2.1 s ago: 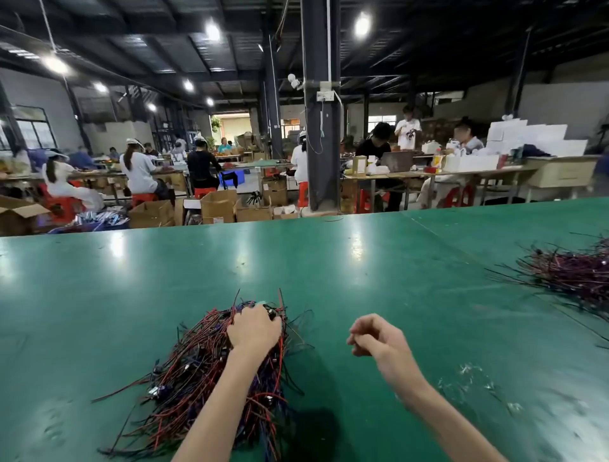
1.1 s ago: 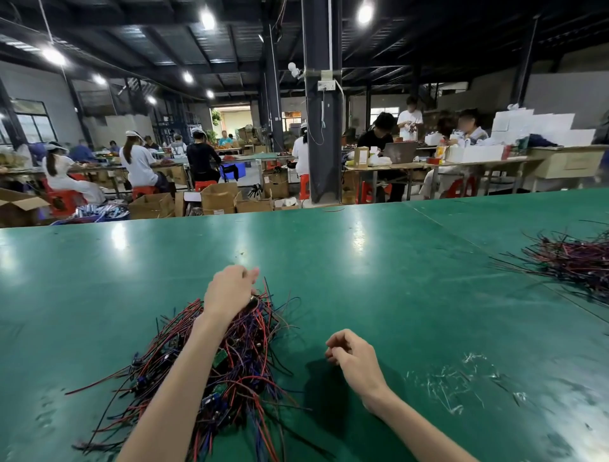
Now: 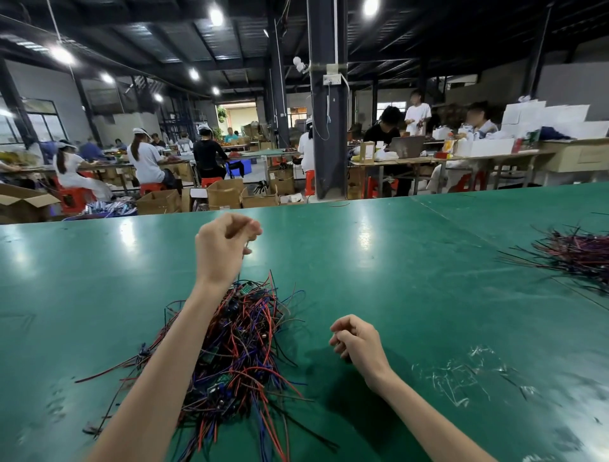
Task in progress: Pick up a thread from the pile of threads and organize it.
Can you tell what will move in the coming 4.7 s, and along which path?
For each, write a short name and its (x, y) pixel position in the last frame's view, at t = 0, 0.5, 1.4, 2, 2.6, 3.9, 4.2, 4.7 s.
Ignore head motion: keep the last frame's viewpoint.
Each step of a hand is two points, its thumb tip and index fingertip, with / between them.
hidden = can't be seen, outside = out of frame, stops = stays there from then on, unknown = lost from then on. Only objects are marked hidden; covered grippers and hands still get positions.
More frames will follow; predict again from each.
small wired module with thin leads: hidden hidden (249, 233) (331, 326) (359, 323) (303, 252) stops
left hand: (256, 221)/(256, 223) (270, 336)/(263, 311) (249, 236)/(254, 241) (329, 325)/(339, 337) (354, 344)/(364, 352) (242, 289)/(240, 284) (249, 293)/(242, 287) (232, 225)/(232, 231)
right hand: (343, 339)/(333, 335) (343, 338)/(333, 335) (345, 341)/(335, 338) (337, 327)/(331, 321) (367, 303)/(362, 317) (371, 310)/(360, 327) stops

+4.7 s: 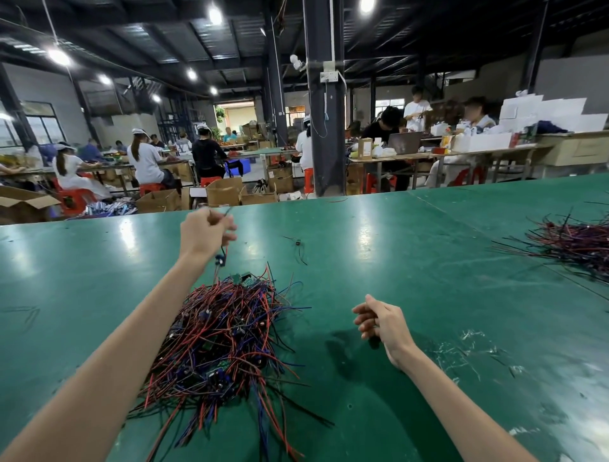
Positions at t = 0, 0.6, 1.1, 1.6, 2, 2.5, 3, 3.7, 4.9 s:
small wired module with red and black leads: (221, 259) (336, 300) (337, 311) (308, 266) stops
small wired module with red and black leads: hidden hidden hidden hidden hidden hidden (240, 248) (332, 310) (294, 259)
left hand: (229, 217)/(229, 222) (327, 254)/(325, 257) (339, 306)/(336, 308) (264, 247)/(267, 247) (241, 284)/(232, 283) (249, 265)/(247, 267) (242, 232)/(243, 241) (332, 304)/(340, 306) (228, 293)/(225, 292)
right hand: (365, 298)/(354, 315) (346, 301)/(332, 310) (340, 312)/(333, 322) (347, 305)/(337, 316) (348, 307)/(337, 321) (348, 307)/(338, 321) (348, 307)/(337, 321) (343, 304)/(334, 304) (352, 309)/(342, 313)

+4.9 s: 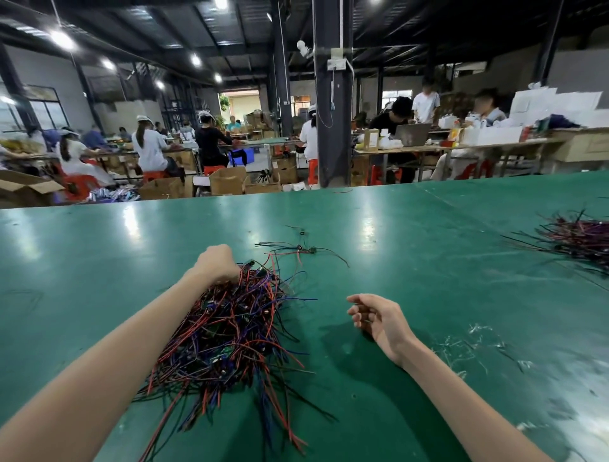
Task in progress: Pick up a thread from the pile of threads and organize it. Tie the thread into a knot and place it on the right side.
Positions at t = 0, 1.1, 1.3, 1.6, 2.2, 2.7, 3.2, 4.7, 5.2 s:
small wired module with red and black leads: hidden (324, 270) (298, 230) (300, 253) stops
small wired module with red, black and blue leads: hidden hidden hidden hidden hidden (262, 246) (315, 221) (340, 309) (341, 316)
left hand: (232, 281)/(229, 279) (327, 273)/(327, 269) (303, 239)/(297, 233) (272, 250)/(274, 244) (265, 275)/(258, 276) (248, 242)/(246, 252) (292, 236)/(299, 229) (337, 313)/(351, 327) (345, 325)/(341, 328)
right hand: (358, 299)/(347, 303) (356, 290)/(344, 286) (362, 292)/(353, 288) (358, 296)/(351, 292) (358, 304)/(352, 297) (359, 304)/(351, 296) (354, 308)/(346, 300) (344, 307)/(334, 294) (339, 312)/(335, 307)

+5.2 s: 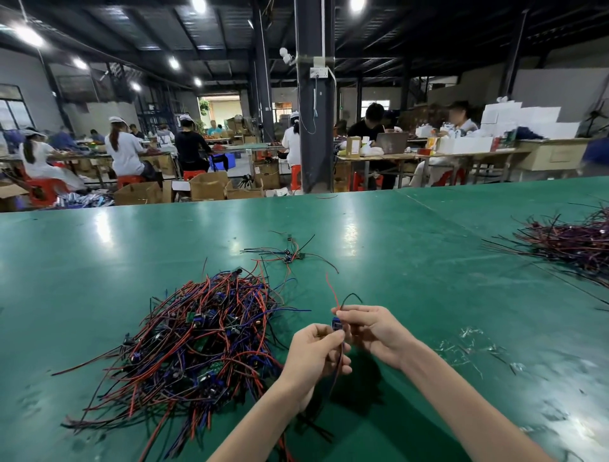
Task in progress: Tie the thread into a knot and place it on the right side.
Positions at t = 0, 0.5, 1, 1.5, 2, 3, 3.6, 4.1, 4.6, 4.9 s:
small wired module with red, black and blue leads: (337, 325) (336, 334) (331, 337) (335, 345) (336, 350) (352, 364) (351, 368) (357, 372) (359, 368) (354, 363)
left hand: (342, 334)/(338, 337) (337, 322)/(344, 331) (329, 325)/(347, 333) (334, 331)/(345, 333) (340, 334)/(348, 335) (361, 355)/(363, 360) (361, 358)/(362, 367) (367, 361)/(369, 370) (368, 355)/(369, 365) (363, 352)/(365, 361)
right hand: (335, 320)/(330, 315) (332, 321)/(328, 319) (330, 314)/(325, 321) (324, 322)/(323, 326) (327, 325)/(322, 325) (352, 297)/(357, 303) (363, 298)/(359, 308) (368, 297)/(359, 306) (370, 291)/(363, 294) (367, 290)/(364, 296)

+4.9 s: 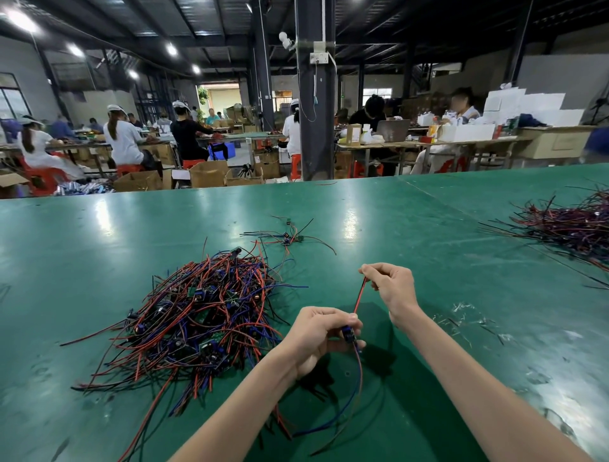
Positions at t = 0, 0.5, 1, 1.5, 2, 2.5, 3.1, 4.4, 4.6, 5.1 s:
small wired module with red, black and blue leads: (348, 333) (340, 325) (338, 327) (354, 338) (340, 316) (302, 294) (309, 281) (266, 267) (259, 266) (256, 262)
left hand: (357, 322)/(359, 329) (347, 311)/(350, 319) (345, 314)/(345, 322) (363, 324)/(363, 331) (348, 299)/(350, 308) (299, 276)/(304, 280) (320, 289)/(323, 291) (279, 273)/(279, 270) (273, 267)/(273, 269) (269, 263)/(270, 265)
right hand: (362, 267)/(360, 272) (347, 265)/(345, 279) (330, 292)/(334, 298) (351, 277)/(355, 283) (358, 261)/(357, 274) (305, 303)/(307, 306) (314, 301)/(312, 302) (292, 322)/(301, 326) stops

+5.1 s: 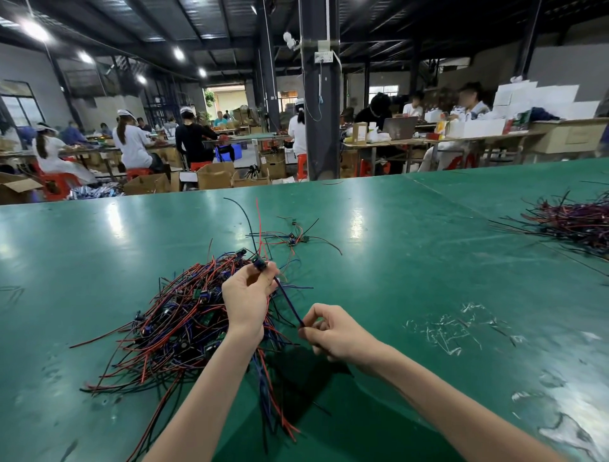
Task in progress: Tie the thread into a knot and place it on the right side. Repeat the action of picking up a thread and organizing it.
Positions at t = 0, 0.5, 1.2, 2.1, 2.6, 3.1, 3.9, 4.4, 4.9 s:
small wired module with red, black and blue leads: (260, 264) (265, 265) (293, 273) (310, 288) (381, 298) (397, 302) (430, 295) (415, 284) (423, 293)
left hand: (273, 265)/(274, 267) (276, 264)/(280, 272) (306, 277)/(309, 277) (321, 296)/(325, 300) (316, 305)/(324, 295) (313, 306)/(328, 297) (337, 322)/(353, 314) (349, 326)/(364, 312) (230, 242)/(235, 233)
right hand: (297, 329)/(305, 328) (300, 325)/(312, 329) (312, 309)/(320, 316) (314, 308)/(320, 317) (396, 307)/(400, 310) (393, 301)/(415, 296) (434, 292)/(433, 283) (416, 295)/(414, 283) (378, 291)/(364, 283)

